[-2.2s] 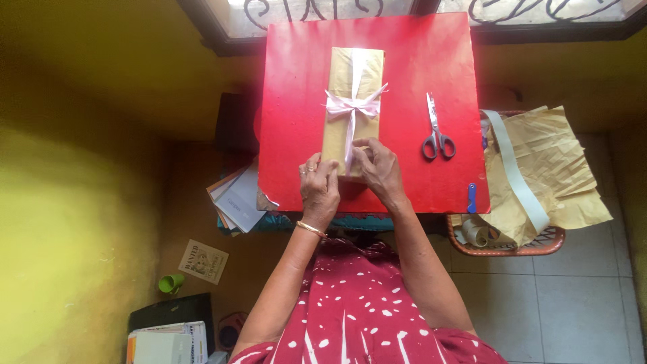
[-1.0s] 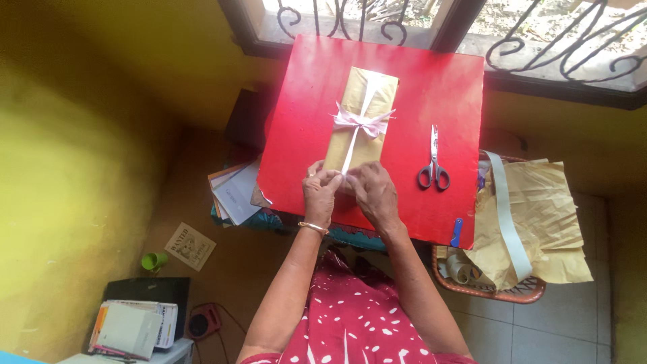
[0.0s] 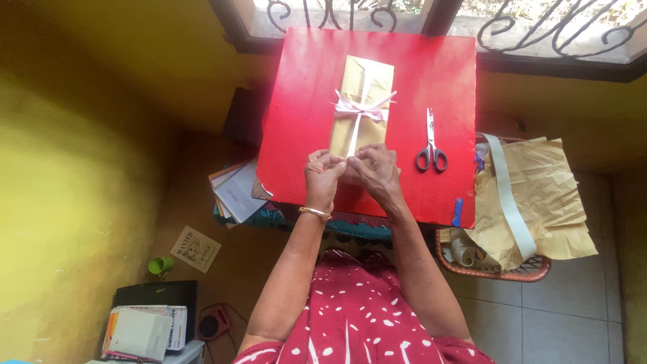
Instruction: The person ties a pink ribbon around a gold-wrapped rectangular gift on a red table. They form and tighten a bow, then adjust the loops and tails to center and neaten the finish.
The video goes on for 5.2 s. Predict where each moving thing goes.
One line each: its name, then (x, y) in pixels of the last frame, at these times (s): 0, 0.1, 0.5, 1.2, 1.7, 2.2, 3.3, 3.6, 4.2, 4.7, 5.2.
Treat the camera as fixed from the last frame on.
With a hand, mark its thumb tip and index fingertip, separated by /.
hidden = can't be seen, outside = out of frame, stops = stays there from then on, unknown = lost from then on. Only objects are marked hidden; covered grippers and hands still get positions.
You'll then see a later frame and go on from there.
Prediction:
gold-wrapped gift box with pink ribbon: (362, 114) (363, 116) (359, 123) (363, 123) (369, 123) (378, 108) (386, 99) (385, 97) (389, 93) (388, 90) (396, 89)
left hand: (346, 164)/(346, 163) (346, 167)/(345, 167) (348, 178)/(343, 171) (353, 182)/(351, 177) (358, 179)/(359, 175) (366, 158)/(364, 152) (365, 155)/(366, 151) (364, 155)/(364, 152) (357, 166)/(366, 142) (371, 150)/(375, 121) (391, 142)/(385, 108)
right hand: (349, 160)/(356, 160) (349, 164)/(356, 166) (355, 166)/(363, 161) (360, 166)/(365, 166) (372, 163)/(376, 161) (374, 145)/(377, 137) (376, 152)/(377, 148) (372, 156)/(370, 152) (388, 152)/(389, 139) (403, 135)/(405, 119) (394, 137)/(408, 137)

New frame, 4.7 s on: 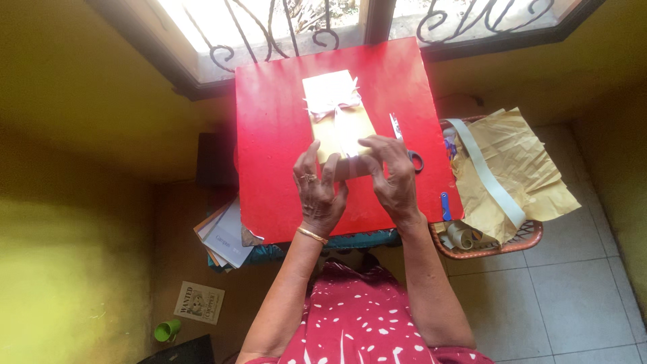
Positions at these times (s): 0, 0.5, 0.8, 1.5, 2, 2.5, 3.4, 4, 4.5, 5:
gold-wrapped gift box with pink ribbon: (339, 120) (346, 118) (345, 118) (343, 111) (334, 104) (330, 107) (333, 115) (329, 116) (332, 114) (335, 117)
left hand: (341, 177)/(336, 152) (357, 167)/(341, 139) (354, 170)/(344, 141) (345, 168)/(340, 146) (331, 167)/(330, 149) (330, 169)/(326, 153) (319, 177)/(320, 157) (315, 191)/(304, 161) (322, 184)/(306, 155) (330, 169)/(313, 140)
right hand: (365, 158)/(363, 144) (358, 162)/(371, 159) (363, 162)/(368, 162) (352, 166)/(355, 167) (344, 167)/(348, 164) (342, 173)/(341, 169) (336, 179)/(333, 177) (359, 169)/(369, 155) (365, 160)/(365, 145) (384, 150)/(387, 122)

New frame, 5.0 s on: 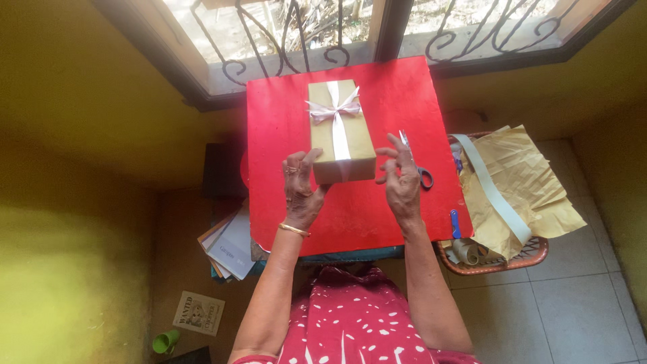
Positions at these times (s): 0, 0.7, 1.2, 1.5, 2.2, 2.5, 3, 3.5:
gold-wrapped gift box with pink ribbon: (340, 128) (349, 135) (353, 134) (347, 123) (346, 170) (346, 186) (344, 195) (345, 196)
left hand: (334, 178)/(318, 150) (346, 173)/(317, 127) (348, 151)/(309, 110) (340, 144)/(302, 107) (334, 139)/(309, 114) (330, 155)/(320, 140) (325, 171)/(322, 158) (334, 176)/(318, 160)
right hand: (387, 161)/(390, 134) (359, 156)/(377, 119) (368, 153)/(373, 137) (353, 152)/(374, 139) (348, 170)/(371, 138) (346, 171)/(366, 158) (349, 168)/(375, 154) (333, 176)/(346, 175)

